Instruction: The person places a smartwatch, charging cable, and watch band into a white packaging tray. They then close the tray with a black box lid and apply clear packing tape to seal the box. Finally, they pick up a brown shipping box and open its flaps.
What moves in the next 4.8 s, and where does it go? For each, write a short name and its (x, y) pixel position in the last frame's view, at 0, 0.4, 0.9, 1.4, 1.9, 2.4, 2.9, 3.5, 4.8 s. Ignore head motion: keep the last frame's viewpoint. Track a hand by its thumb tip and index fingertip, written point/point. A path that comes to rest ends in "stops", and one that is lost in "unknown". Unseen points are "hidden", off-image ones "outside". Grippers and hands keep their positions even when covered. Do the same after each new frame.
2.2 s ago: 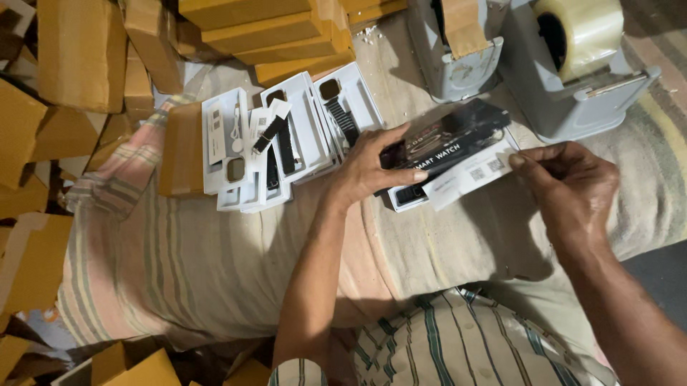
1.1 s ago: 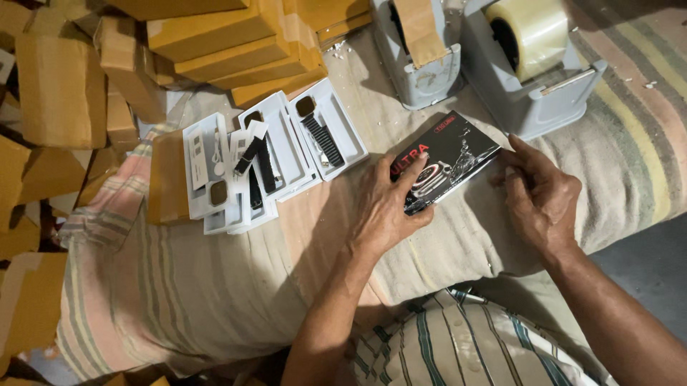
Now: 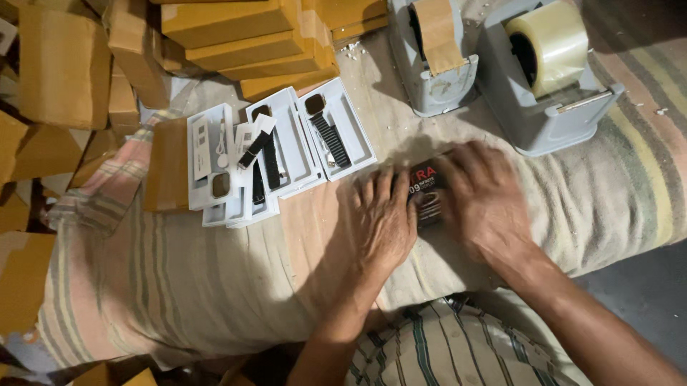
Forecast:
strip of clear tape: hidden hidden hidden (574, 57) (586, 133) (593, 151) (576, 151) (459, 245) (437, 241)
left hand: (415, 199)/(403, 161) (408, 199)/(399, 164) (505, 78)/(478, 111) (547, 38)/(520, 74) (528, 87)/(520, 119) (603, 123)/(593, 136) (576, 137)/(567, 147) (457, 241)/(453, 228) (433, 205)/(408, 172)
right hand: (441, 197)/(443, 158) (421, 196)/(429, 151) (627, 68)/(637, 48) (601, 49)/outside (615, 131)/(643, 104) (603, 145)/(621, 121) (574, 159)/(600, 144) (478, 255)/(483, 231) (453, 234)/(477, 231)

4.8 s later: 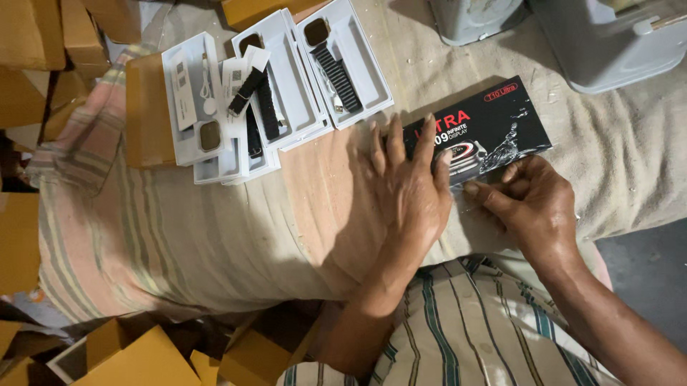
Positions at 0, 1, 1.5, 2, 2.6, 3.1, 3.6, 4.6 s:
black smartwatch box: (464, 139) (492, 133) (468, 130) (482, 137) (471, 119) (464, 127) (467, 122) (448, 127)
strip of clear tape: (459, 194) (466, 178) (458, 158) (471, 158) hidden hidden hidden hidden
left hand: (460, 153)/(432, 113) (436, 182)/(453, 124) (445, 164)/(451, 123) (462, 164)/(442, 143) (446, 146)/(423, 136) (445, 147)/(421, 138) (446, 138)/(421, 136) (439, 147)/(416, 142)
right hand: (479, 187)/(507, 182) (490, 171)/(526, 150) (477, 143)/(517, 105) (485, 156)/(530, 124) (530, 121)/(589, 94) (480, 124)/(473, 108) (473, 135)/(474, 108) (463, 96)/(486, 114)

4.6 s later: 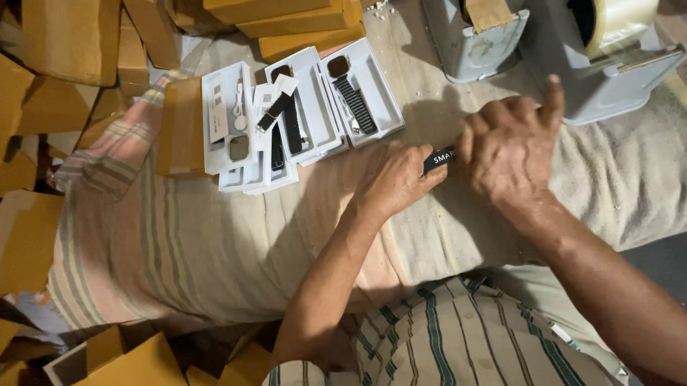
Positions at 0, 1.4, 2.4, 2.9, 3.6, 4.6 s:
black smartwatch box: (453, 154) (469, 181) (487, 181) (493, 180) (467, 153) (478, 191)
left hand: (445, 170)/(425, 165) (416, 164)/(410, 148) (411, 166)/(408, 160) (421, 176)/(419, 165) (447, 216)/(404, 150) (452, 208)/(443, 192)
right hand: (466, 127)/(486, 144) (444, 147)/(469, 134) (412, 143)/(435, 111) (429, 144)/(459, 157) (454, 146)/(474, 100) (480, 170)/(497, 169)

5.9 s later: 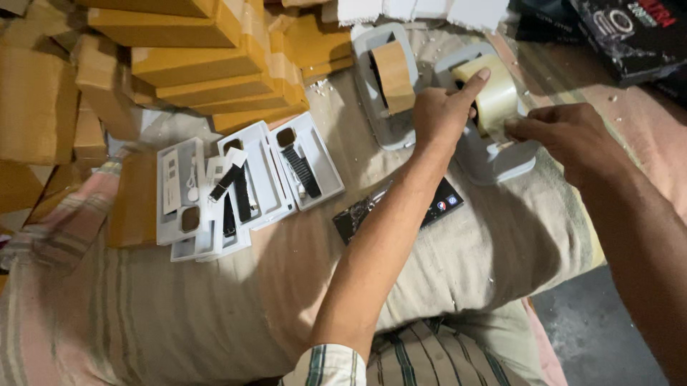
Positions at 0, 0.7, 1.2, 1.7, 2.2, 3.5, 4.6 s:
strip of clear tape: (500, 129) (526, 159) (530, 158) (516, 183) (522, 179) (419, 250) (419, 250)
left hand: (487, 76)/(471, 115) (489, 103)/(483, 115) (487, 107)/(484, 110) (464, 130)/(458, 149) (529, 162)/(528, 171) (413, 238)/(405, 221) (412, 221)/(375, 184)
right hand: (513, 123)/(515, 128) (538, 168)/(539, 175) (550, 161)/(572, 135) (527, 183)/(530, 170) (529, 189)/(532, 176) (429, 253)/(463, 210) (428, 252)/(474, 206)

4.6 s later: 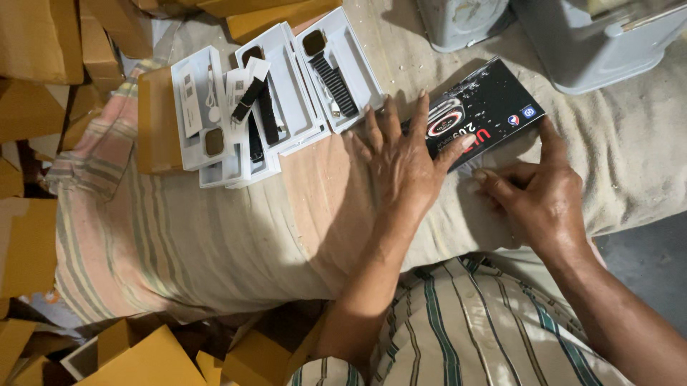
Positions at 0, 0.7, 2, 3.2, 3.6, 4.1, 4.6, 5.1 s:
black smartwatch box: (464, 123) (466, 124) (470, 126) (487, 137) (491, 131) (480, 135) (485, 137) (487, 139)
strip of clear tape: (472, 175) (479, 175) (473, 177) (466, 164) (473, 158) hidden hidden hidden
left hand: (468, 139)/(424, 93) (502, 146)/(441, 75) (452, 203)/(447, 124) (460, 163)/(469, 126) (469, 154)/(457, 142) (463, 152)/(443, 145) (460, 157)/(437, 154) (461, 159)/(437, 155)
right hand: (485, 176)/(553, 119) (490, 176)/(554, 117) (489, 180)/(553, 111) (474, 165)/(580, 78) (476, 161)/(583, 74) (498, 143)/(485, 107) (493, 152)/(501, 119) (486, 156)/(500, 123)

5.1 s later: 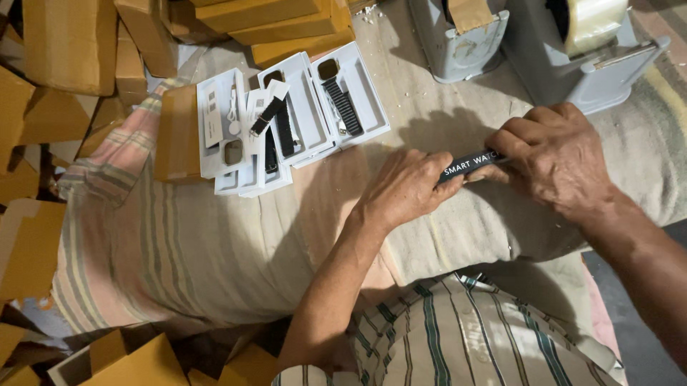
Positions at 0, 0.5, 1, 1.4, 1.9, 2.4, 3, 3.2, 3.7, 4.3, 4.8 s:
black smartwatch box: (485, 160) (477, 168) (491, 179) (471, 170) (470, 171) (468, 175) (469, 175) (461, 166) (460, 166) (455, 158) (474, 173)
left hand: (462, 177)/(440, 173) (455, 187)/(436, 182) (462, 203)/(452, 182) (465, 220)/(440, 156) (439, 230)/(378, 159) (448, 242)/(372, 164) (450, 222)/(409, 154) (429, 205)/(385, 149) (443, 226)/(407, 160) (429, 199)/(413, 152) (450, 152)/(426, 128)
right hand: (483, 175)/(496, 147) (479, 166)/(493, 143) (498, 132)/(500, 99) (478, 140)/(490, 99) (402, 181)/(407, 135) (400, 178)/(411, 127) (472, 141)/(492, 92) (419, 170)/(438, 114) (447, 172)/(471, 112) (508, 175)/(508, 137) (435, 166)/(440, 120)

